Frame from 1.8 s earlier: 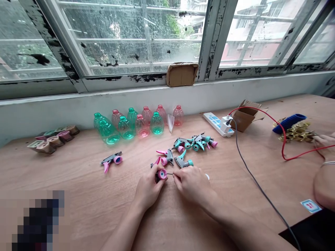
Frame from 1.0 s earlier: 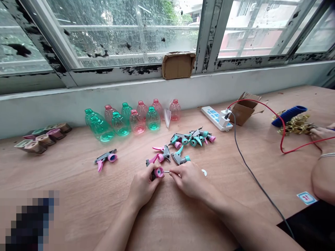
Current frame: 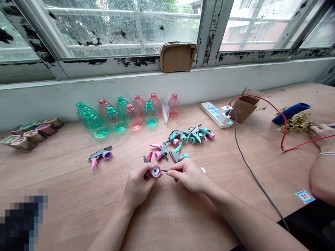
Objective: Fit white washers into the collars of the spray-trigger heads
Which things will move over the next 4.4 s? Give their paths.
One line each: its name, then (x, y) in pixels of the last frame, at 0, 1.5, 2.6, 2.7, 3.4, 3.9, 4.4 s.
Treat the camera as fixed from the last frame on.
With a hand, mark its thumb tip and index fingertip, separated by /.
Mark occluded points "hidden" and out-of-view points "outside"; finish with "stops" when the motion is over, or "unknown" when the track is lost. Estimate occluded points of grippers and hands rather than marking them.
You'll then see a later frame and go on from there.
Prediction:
pink and grey spray-trigger head: (154, 170) (151, 168) (105, 156) (106, 156) (103, 162) stops
pink and grey spray-trigger head: (162, 151) (162, 151) (162, 151) (162, 151) (132, 157) (146, 169) (145, 157)
teal and grey spray-trigger head: (177, 155) (177, 155) (177, 155) (177, 155) (173, 157) (154, 148) (154, 148)
thin metal tweezers: (165, 171) (194, 164) (194, 160) (190, 155) (181, 159) (167, 171) (168, 153)
white washer: (155, 171) (186, 165) hidden hidden hidden hidden hidden
left hand: (158, 173)/(157, 169) (159, 171)/(156, 167) (110, 169)/(113, 169) (115, 163)/(118, 163) (135, 154)/(134, 152) (149, 170)/(150, 165) (144, 157)/(144, 152)
right hand: (168, 173)/(177, 182) (195, 164)/(207, 175) (197, 164)/(191, 157) (188, 158)/(184, 152) (177, 169)/(173, 159) (171, 174)/(169, 173) (174, 157)/(170, 158)

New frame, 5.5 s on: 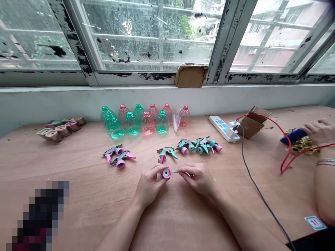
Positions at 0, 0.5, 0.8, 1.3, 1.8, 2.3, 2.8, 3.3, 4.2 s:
left hand: (167, 176)/(170, 167) (170, 179)/(173, 174) (170, 179)/(173, 174) (169, 177)/(172, 173) (169, 178)/(173, 172) (169, 176)/(171, 170) (169, 177)/(170, 171) (170, 177)/(173, 174) (171, 179)/(174, 175)
right hand: (181, 172)/(176, 173) (184, 176)/(184, 181) (184, 178)/(185, 185) (183, 175)/(185, 183) (182, 175)/(184, 183) (181, 173)/(185, 183) (182, 171)/(183, 178) (183, 176)/(186, 183) (179, 176)/(180, 182)

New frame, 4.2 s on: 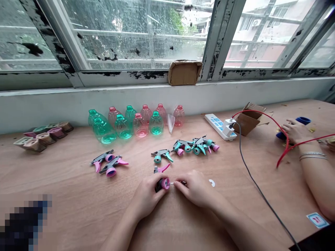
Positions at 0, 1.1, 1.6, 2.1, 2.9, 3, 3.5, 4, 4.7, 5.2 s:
thin metal tweezers: (173, 183) (170, 183) (172, 178) (171, 177) (172, 178) (173, 178) (173, 177) (172, 177) (173, 184) (175, 185)
left hand: (167, 187)/(170, 183) (166, 187)/(167, 180) (165, 185)/(164, 181) (166, 183)/(163, 183) (167, 185)/(165, 184) (167, 186)/(166, 184) (168, 184)/(164, 183) (168, 184)/(166, 181) (167, 187)/(164, 185) (166, 188)/(167, 182)
right hand: (176, 183)/(177, 190) (174, 181)/(177, 187) (177, 178)/(181, 185) (177, 179)/(179, 186) (177, 181)/(180, 186) (178, 180)/(182, 186) (177, 179)/(180, 185) (175, 178)/(178, 184) (180, 185)/(184, 191) (182, 186)/(186, 192)

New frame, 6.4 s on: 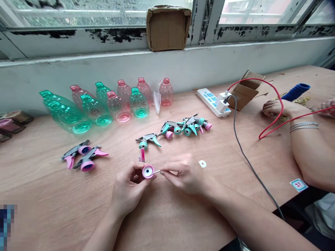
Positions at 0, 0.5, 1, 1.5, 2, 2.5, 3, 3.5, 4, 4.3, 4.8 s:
pink and grey spray-trigger head: (146, 169) (145, 170) (145, 170) (147, 167) (130, 161) (103, 157) (96, 165) stops
teal and grey spray-trigger head: (148, 140) (148, 140) (148, 140) (148, 140) (148, 140) (148, 140) (142, 167) (127, 166) (131, 168) stops
thin metal tweezers: (158, 172) (156, 172) (157, 168) (202, 155) (180, 170) (169, 167) (157, 164) (157, 158) (147, 174) (146, 178) (147, 174)
white washer: (148, 172) (146, 171) (150, 169) (165, 168) (179, 169) (185, 168) (192, 167) (199, 167) stops
left hand: (153, 175)/(148, 171) (154, 176)/(146, 171) (155, 175)/(147, 171) (156, 172)/(149, 168) (135, 167)/(133, 156) (114, 161)/(111, 152) (137, 164)/(136, 151) (126, 159)/(128, 162) (129, 161)/(134, 156) (131, 162)/(135, 164) (133, 161)/(136, 164)
right hand: (164, 171)/(162, 176) (160, 172)/(155, 172) (160, 169)/(156, 170) (204, 155)/(203, 158) (183, 177)/(183, 172) (155, 151)/(163, 148) (154, 164)/(157, 164) (157, 162)/(154, 161) (149, 176)/(144, 175) (149, 179)/(144, 180) (150, 176)/(146, 177)

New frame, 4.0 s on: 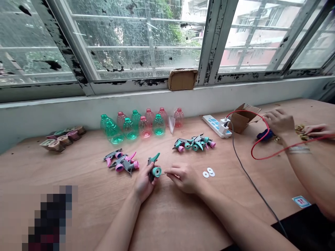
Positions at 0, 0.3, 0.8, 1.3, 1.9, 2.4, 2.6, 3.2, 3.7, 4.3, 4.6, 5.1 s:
teal and grey spray-trigger head: (153, 169) (155, 169) (155, 167) (156, 167) (155, 167) (155, 168) (155, 166) (156, 163) (158, 163) (155, 162) (157, 163) (154, 161)
thin metal tweezers: (166, 173) (165, 175) (166, 173) (167, 173) (165, 173) (166, 173) (167, 169) (167, 164) stops
left hand: (154, 160)/(157, 159) (156, 161)/(157, 164) (158, 161)/(158, 164) (159, 161)/(158, 165) (158, 160)/(158, 165) (160, 160)/(158, 164) (158, 159)/(156, 164) (158, 159)/(156, 163) (160, 159)/(157, 163) stops
right hand: (167, 174)/(163, 173) (167, 176)/(163, 177) (168, 174)/(165, 175) (169, 175)/(169, 179) (167, 175)/(165, 176) (170, 173)/(169, 175) (171, 170)/(173, 174) (170, 165)/(171, 170) (170, 165)/(171, 168) (171, 164)/(169, 166) stops

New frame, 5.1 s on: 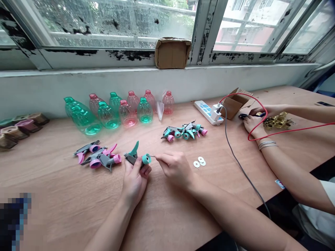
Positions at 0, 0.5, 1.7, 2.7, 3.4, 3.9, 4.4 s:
teal and grey spray-trigger head: (138, 157) (143, 162) (144, 162) (139, 158) (139, 159) (143, 162) (147, 163)
left hand: (145, 157)/(137, 159) (147, 158)/(144, 160) (148, 158)/(145, 160) (145, 157)/(141, 156) (150, 160)/(144, 157) (150, 161)/(147, 159) (147, 157)/(149, 152)
right hand: (158, 159)/(154, 161) (161, 162)/(157, 165) (162, 162)/(160, 166) (157, 160)/(151, 160) (159, 161)/(154, 163) (161, 161)/(158, 163) (160, 162)/(157, 165)

